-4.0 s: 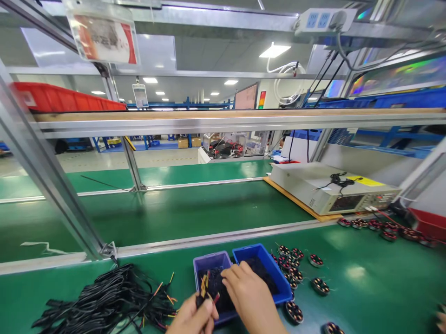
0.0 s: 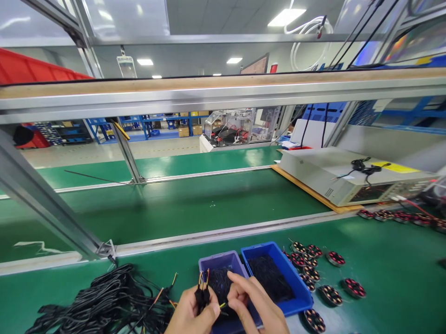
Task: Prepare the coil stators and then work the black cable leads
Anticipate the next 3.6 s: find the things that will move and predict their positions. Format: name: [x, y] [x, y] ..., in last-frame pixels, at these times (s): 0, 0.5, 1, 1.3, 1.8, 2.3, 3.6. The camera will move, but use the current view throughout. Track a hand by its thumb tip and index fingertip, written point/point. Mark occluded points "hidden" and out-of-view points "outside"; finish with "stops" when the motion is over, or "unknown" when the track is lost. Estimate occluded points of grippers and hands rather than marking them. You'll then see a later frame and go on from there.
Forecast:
bunch of black cables with red and yellow leads: [203, 300] [204, 300] [210, 302] [210, 300] [188, 276] [205, 296] [205, 302]
purple bin of black sleeves: [225, 285] [225, 285] [225, 285] [225, 285] [220, 284] [229, 294] [229, 294]
left hand: [223, 295]/[214, 310] [221, 299]/[215, 311] [220, 309]/[221, 305] [217, 305]/[220, 294] [206, 265]/[206, 269] [222, 285]/[219, 293] [227, 292]/[221, 305]
right hand: [236, 293]/[228, 274] [233, 297]/[222, 288] [224, 310]/[218, 309] [231, 293]/[232, 316] [223, 281]/[220, 293] [233, 284]/[224, 288] [235, 287]/[227, 286]

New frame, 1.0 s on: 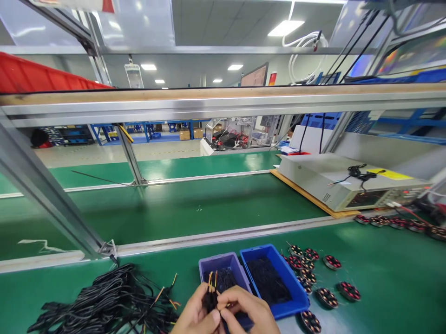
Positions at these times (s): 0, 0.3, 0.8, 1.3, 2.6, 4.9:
bunch of black cables with red and yellow leads: [210, 301] [210, 299] [189, 276] [206, 294] [205, 300] [209, 305]
purple bin of black sleeves: [225, 285] [225, 285] [219, 285] [228, 294] stops
left hand: [220, 306]/[220, 304] [217, 302]/[219, 293] [206, 264]/[206, 270] [222, 284]/[218, 293] [226, 290]/[221, 304] [218, 290]/[224, 303]
right hand: [223, 308]/[218, 307] [230, 292]/[231, 315] [223, 282]/[219, 294] [232, 284]/[224, 287] [235, 286]/[227, 285] [236, 320]/[242, 332]

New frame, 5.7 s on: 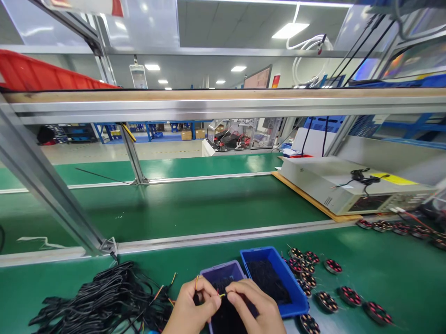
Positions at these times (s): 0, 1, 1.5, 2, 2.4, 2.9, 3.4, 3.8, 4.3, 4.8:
bunch of black cables with red and yellow leads: [203, 300] [202, 301] [202, 303] [205, 306] [204, 307] [207, 311] [207, 312] [210, 307] [211, 327] [217, 321]
left hand: [224, 290]/[214, 302] [222, 293]/[214, 304] [221, 291]/[218, 304] [224, 296]/[218, 310] [225, 298]/[219, 311] [233, 318]/[221, 324] [232, 319]/[218, 327] [223, 298]/[218, 304] [231, 333]/outside [213, 298]/[230, 318]
right hand: [230, 287]/[225, 295] [231, 289]/[227, 298] [234, 297]/[221, 284] unknown

